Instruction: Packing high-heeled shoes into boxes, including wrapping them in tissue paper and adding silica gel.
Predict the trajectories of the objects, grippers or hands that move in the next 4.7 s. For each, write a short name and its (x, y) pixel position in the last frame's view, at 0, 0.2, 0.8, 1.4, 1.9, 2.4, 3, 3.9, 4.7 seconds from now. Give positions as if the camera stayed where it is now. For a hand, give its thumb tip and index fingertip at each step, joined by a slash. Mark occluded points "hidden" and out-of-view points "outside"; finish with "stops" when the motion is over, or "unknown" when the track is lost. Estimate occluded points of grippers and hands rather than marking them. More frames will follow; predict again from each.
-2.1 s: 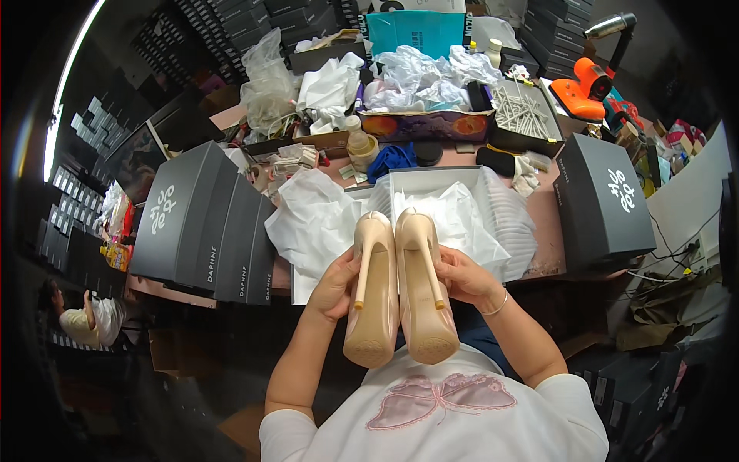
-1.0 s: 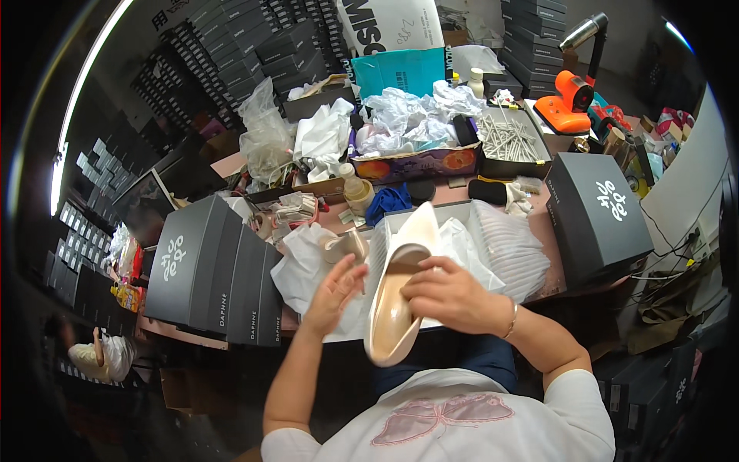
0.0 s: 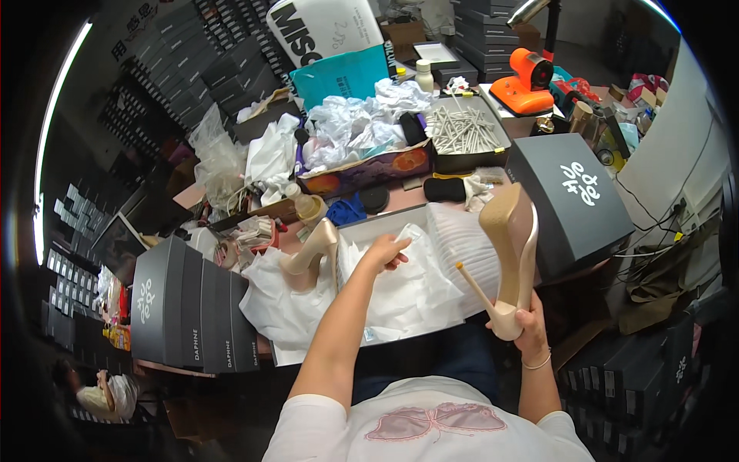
beige high-heeled shoe: (510, 260) (508, 274) (497, 275) (396, 316) (380, 329) (375, 331) (376, 331) stops
white tissue shoe bag: (404, 283) (417, 271) (338, 203) (325, 250) stops
left hand: (404, 244)/(396, 240) (386, 213)/(389, 218) (361, 158)/(353, 158) (345, 316)/(339, 283) (362, 310)/(354, 290) (358, 320)/(348, 293) stops
right hand: (519, 312)/(505, 285) (536, 307)/(502, 290) (538, 311)/(494, 297) (451, 328)/(404, 324) (418, 350)/(387, 333) (416, 357)/(383, 337) (414, 359)/(385, 339) stops

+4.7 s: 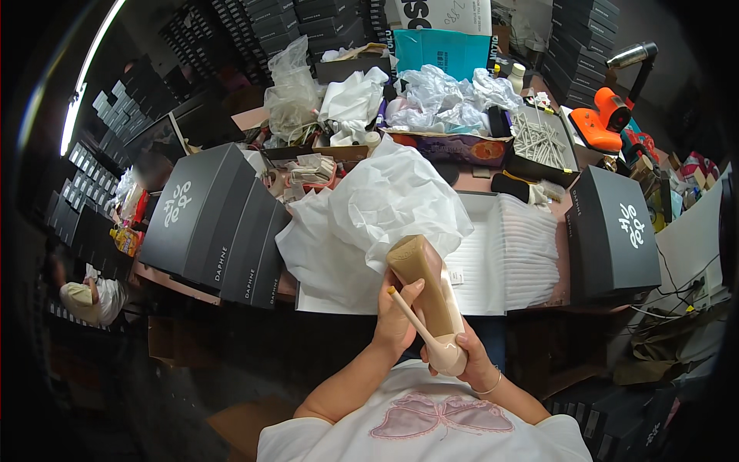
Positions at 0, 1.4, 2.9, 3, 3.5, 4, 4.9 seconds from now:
beige high-heeled shoe: (431, 303) (432, 302) (438, 315) (438, 316) (446, 309) (439, 315) (444, 305)
left hand: (423, 282)/(413, 255) (425, 285)/(416, 256) (416, 291)/(412, 285) (415, 291)/(411, 284) (397, 303)/(390, 300) (410, 293)/(410, 284) (382, 276)/(381, 268)

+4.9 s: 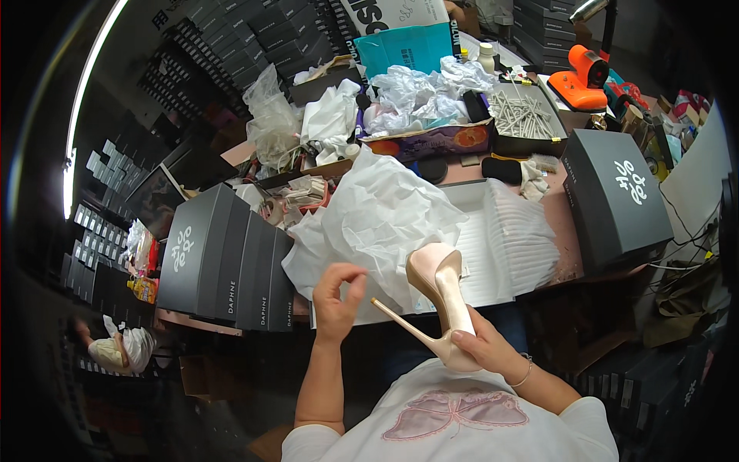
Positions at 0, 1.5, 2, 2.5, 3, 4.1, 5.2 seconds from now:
beige high-heeled shoe: (446, 303) (440, 302) (448, 308) (461, 299) (433, 257) (474, 232) (327, 192)
white tissue shoe bag: (390, 214) (390, 214) (390, 214) (390, 214) (333, 229) (451, 239) (357, 226)
left hand: (378, 286)/(375, 278) (414, 295)/(411, 293) (377, 303)/(375, 302) (404, 307)/(361, 281) (331, 274)/(343, 254) (483, 359)/(515, 343) (367, 269)/(364, 253)
right hand: (452, 335)/(445, 310) (440, 345)/(443, 313) (464, 330)/(450, 312) (507, 298)/(471, 311) (461, 271)/(442, 261) (445, 276)/(432, 260) (475, 295)/(494, 257)

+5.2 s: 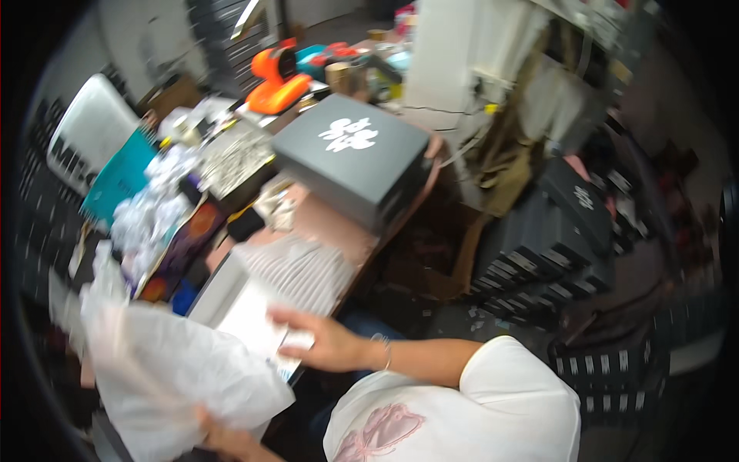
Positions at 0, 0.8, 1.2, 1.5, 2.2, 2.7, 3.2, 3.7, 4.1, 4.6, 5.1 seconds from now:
beige high-heeled shoe: (139, 370) (224, 277) (249, 356) stops
beige high-heeled shoe: (170, 383) (170, 383) (170, 383) (174, 375) (243, 338) (264, 306) (277, 319) (328, 285) (304, 298) (311, 333) (282, 332)
white tissue shoe bag: (179, 375) (241, 296) (257, 346) (265, 355) stops
white tissue shoe bag: (215, 401) (215, 401) (215, 401) (215, 401) (221, 398) (137, 338) (117, 340) (242, 293) (231, 308) (221, 317) (225, 345)
left hand: (214, 400)/(205, 388) (235, 368)/(195, 356) (258, 417)/(245, 413) (243, 415)/(230, 412) (170, 391)/(170, 391) (185, 339)/(181, 337) (106, 355)/(104, 344) (266, 326)/(268, 314) (193, 357)/(189, 342) (211, 349)/(200, 317) (196, 385)/(186, 348)
right hand: (282, 360)/(269, 318) (256, 312)/(242, 301) (254, 353)/(228, 326) (191, 340)/(176, 337) (299, 344)/(290, 320) (311, 291)/(285, 297) (324, 298)/(295, 301) (385, 279)/(343, 271) (353, 285)/(315, 282) (392, 322)/(339, 311) (311, 292)/(295, 314)

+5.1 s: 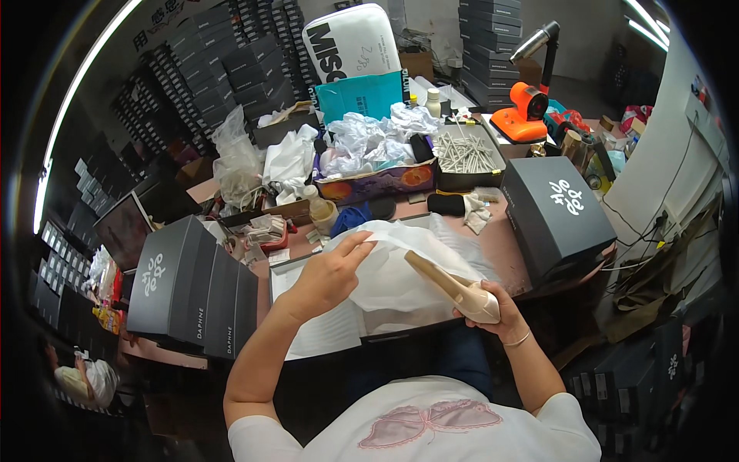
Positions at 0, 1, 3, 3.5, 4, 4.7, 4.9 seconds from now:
beige high-heeled shoe: (455, 289) (431, 251) hidden hidden (411, 238) (398, 265) (387, 260)
white tissue shoe bag: (398, 266) (423, 259) hidden hidden (418, 257) (392, 276) (390, 280)
ribbed translucent lining paper: (335, 323) (335, 323) (343, 290) (419, 273) (433, 265) (451, 254) (451, 254)
left hand: (348, 272)/(371, 242) (463, 379)/(481, 347) (322, 332)/(333, 336) (414, 287)/(411, 271) (424, 291)/(416, 270) (384, 274)/(378, 267) (393, 298)/(388, 297)
right hand: (483, 282)/(456, 288) (427, 299)/(412, 286) unknown

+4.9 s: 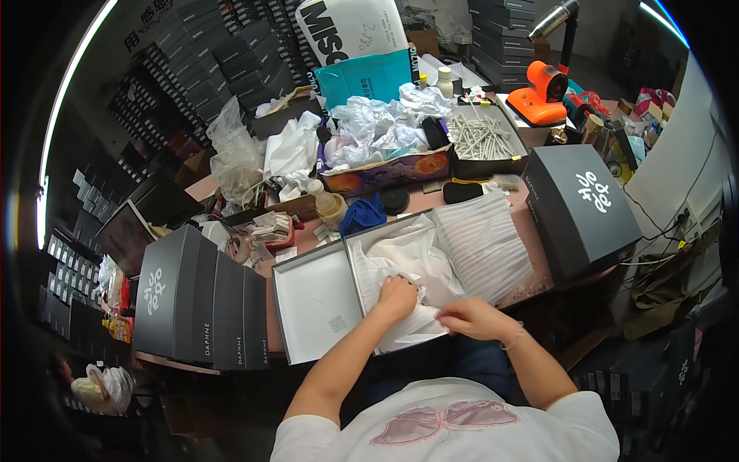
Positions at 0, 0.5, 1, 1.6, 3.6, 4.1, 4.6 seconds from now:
ribbed translucent lining paper: (473, 252) (421, 268) (412, 275) hidden hidden hidden hidden
gray shoebox lid: (318, 301) (318, 301) (304, 299) (434, 270) hidden (617, 185) (617, 185)
gray shoebox base with white interior: (406, 280) (406, 280) (406, 280) (406, 280) hidden (574, 222) (574, 222)
closed gray Daphne shoebox: (172, 292) (172, 292) (172, 292) (172, 292) (172, 292) (172, 296) (341, 301)
left hand: (412, 296)/(407, 294) (358, 311)/(356, 303) (347, 323)/(343, 326) (393, 308)/(370, 293) (475, 310)/(475, 286) (143, 334)/(152, 337) (319, 369)/(308, 351)
right hand: (447, 320)/(445, 318) (426, 285)/(425, 254) (414, 299)/(411, 272) (477, 248)/(477, 247) unknown

